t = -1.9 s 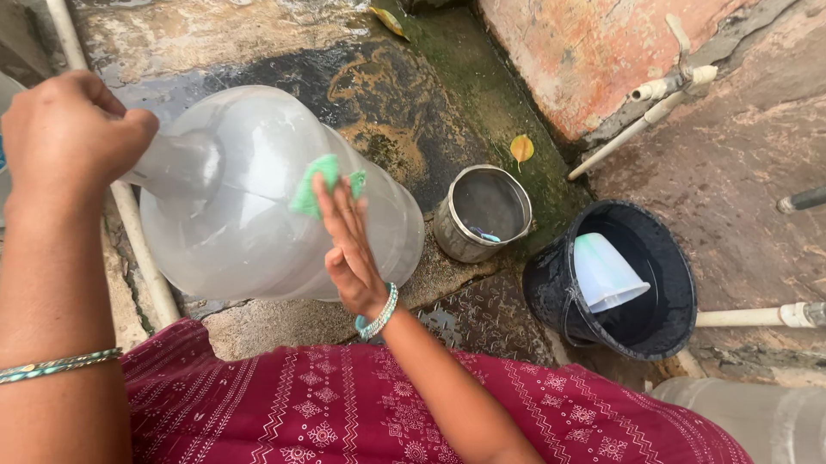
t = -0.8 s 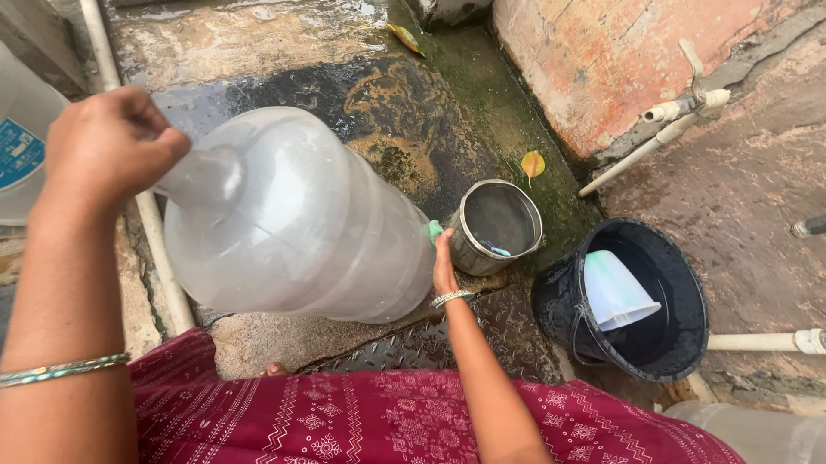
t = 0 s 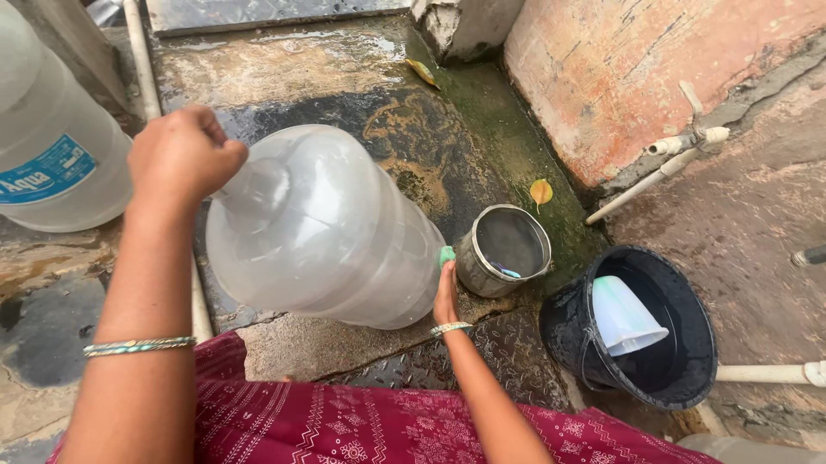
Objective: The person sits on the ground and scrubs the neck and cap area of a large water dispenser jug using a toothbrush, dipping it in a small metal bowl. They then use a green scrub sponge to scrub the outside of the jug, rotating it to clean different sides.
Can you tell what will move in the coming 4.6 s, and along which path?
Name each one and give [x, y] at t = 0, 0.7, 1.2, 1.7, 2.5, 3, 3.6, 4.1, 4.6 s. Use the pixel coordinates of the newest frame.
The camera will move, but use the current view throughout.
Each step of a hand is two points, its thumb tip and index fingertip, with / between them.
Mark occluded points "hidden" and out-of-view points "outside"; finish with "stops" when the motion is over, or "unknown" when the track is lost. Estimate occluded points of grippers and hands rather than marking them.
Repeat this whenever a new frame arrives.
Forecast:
large clear unlabeled water jug: [320, 227] [311, 223] [312, 236] [304, 227] [305, 225] [315, 237] [316, 242] [318, 239] [346, 267]
green scrub sponge: [447, 255] [446, 266] [414, 238] [364, 197] [344, 229] [454, 252] [416, 226] [410, 222] [354, 154]
left hand: [233, 149]/[216, 146] [199, 153]/[178, 156] [202, 163]/[175, 156] [196, 168]/[170, 161] [197, 163]/[171, 156] [217, 171]/[207, 158] [231, 171]/[222, 161] [231, 171]/[224, 161] [296, 188]/[287, 182]
right hand: [452, 249]/[449, 236] [457, 268]/[449, 253] [488, 267]/[428, 272] [397, 246]/[370, 199] [357, 291]/[360, 228] [480, 238]/[447, 246] [435, 235]/[422, 215] [403, 249]/[415, 214] [385, 122]/[345, 141]

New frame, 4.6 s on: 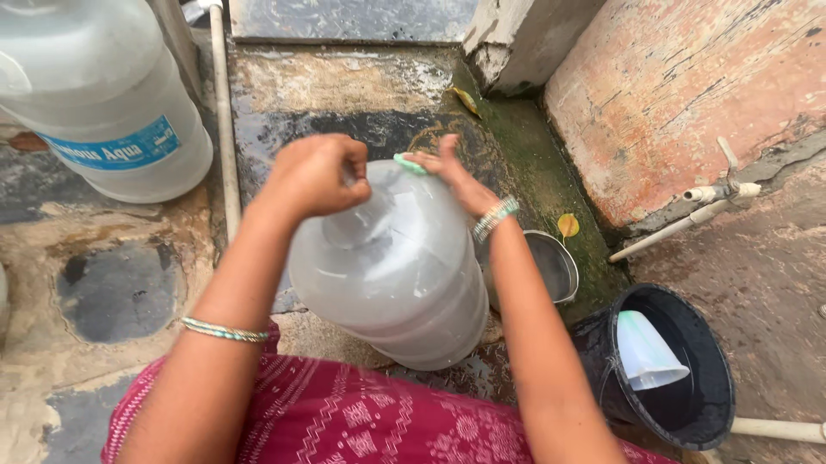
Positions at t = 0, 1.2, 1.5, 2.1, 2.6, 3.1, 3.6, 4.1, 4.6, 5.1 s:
large clear unlabeled water jug: [392, 264] [409, 258] [412, 247] [390, 230] [376, 225] [363, 231] [357, 220] [357, 222] [354, 234] [348, 230]
green scrub sponge: [410, 164] [433, 176] [415, 242] [418, 271] [409, 227] [471, 255] [424, 249] [438, 238] [450, 229] [467, 254]
left hand: [359, 187]/[352, 180] [405, 170]/[394, 165] [407, 165]/[396, 157] [341, 142]/[336, 137] [318, 141]/[310, 136] [285, 153]/[276, 149] [268, 147]/[257, 144] [266, 141]/[249, 137] [264, 148]/[232, 140] [248, 152]/[208, 155]
right hand: [447, 139]/[402, 152] [416, 203]/[406, 187] [327, 297]/[363, 239] [374, 323]/[394, 277] [390, 284]/[400, 222] [490, 248]/[468, 238] [397, 285]/[427, 246] [493, 287]/[440, 292] [459, 232]/[447, 224] [462, 253]/[462, 250]

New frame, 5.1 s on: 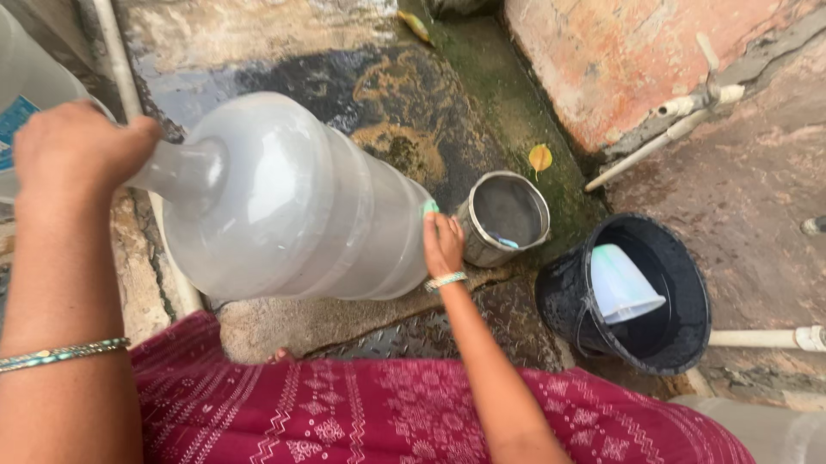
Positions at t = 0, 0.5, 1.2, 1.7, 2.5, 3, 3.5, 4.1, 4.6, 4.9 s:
large clear unlabeled water jug: [294, 201] [302, 192] [314, 204] [316, 204] [319, 207] [322, 207] [324, 208] [324, 207] [329, 208] [334, 211]
green scrub sponge: [431, 208] [362, 220] [342, 186] [511, 197] [526, 199] [536, 212] [539, 205] [511, 206] [478, 207] [467, 176]
left hand: [148, 129]/[101, 138] [168, 118]/[139, 118] [203, 121]/[186, 115] [206, 124]/[189, 115] [215, 131]/[197, 127] [237, 126]/[222, 120] [238, 122]/[228, 119] [238, 118]/[227, 114] [248, 115]/[236, 110] [255, 117]/[247, 114]
right hand: [425, 207]/[427, 203] [343, 264]/[363, 218] [341, 234]/[343, 177] [508, 185]/[514, 179] [547, 169]/[538, 175] [543, 168]/[536, 170] [577, 161]/[543, 191] [510, 179]/[507, 181] [488, 170]/[475, 194] [470, 160]/[466, 144]

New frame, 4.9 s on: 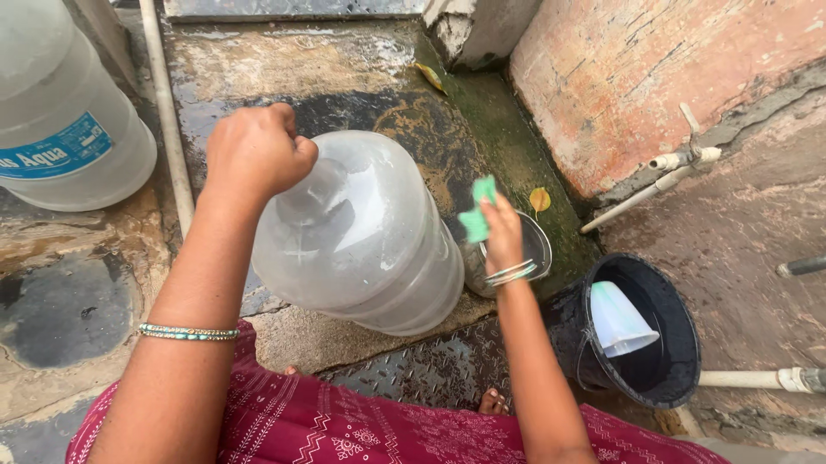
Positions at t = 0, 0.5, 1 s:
green scrub sponge: [479, 210] [398, 208] [398, 208]
right hand: [482, 195]/[478, 182] [471, 211]/[444, 181] [547, 216]/[486, 150]

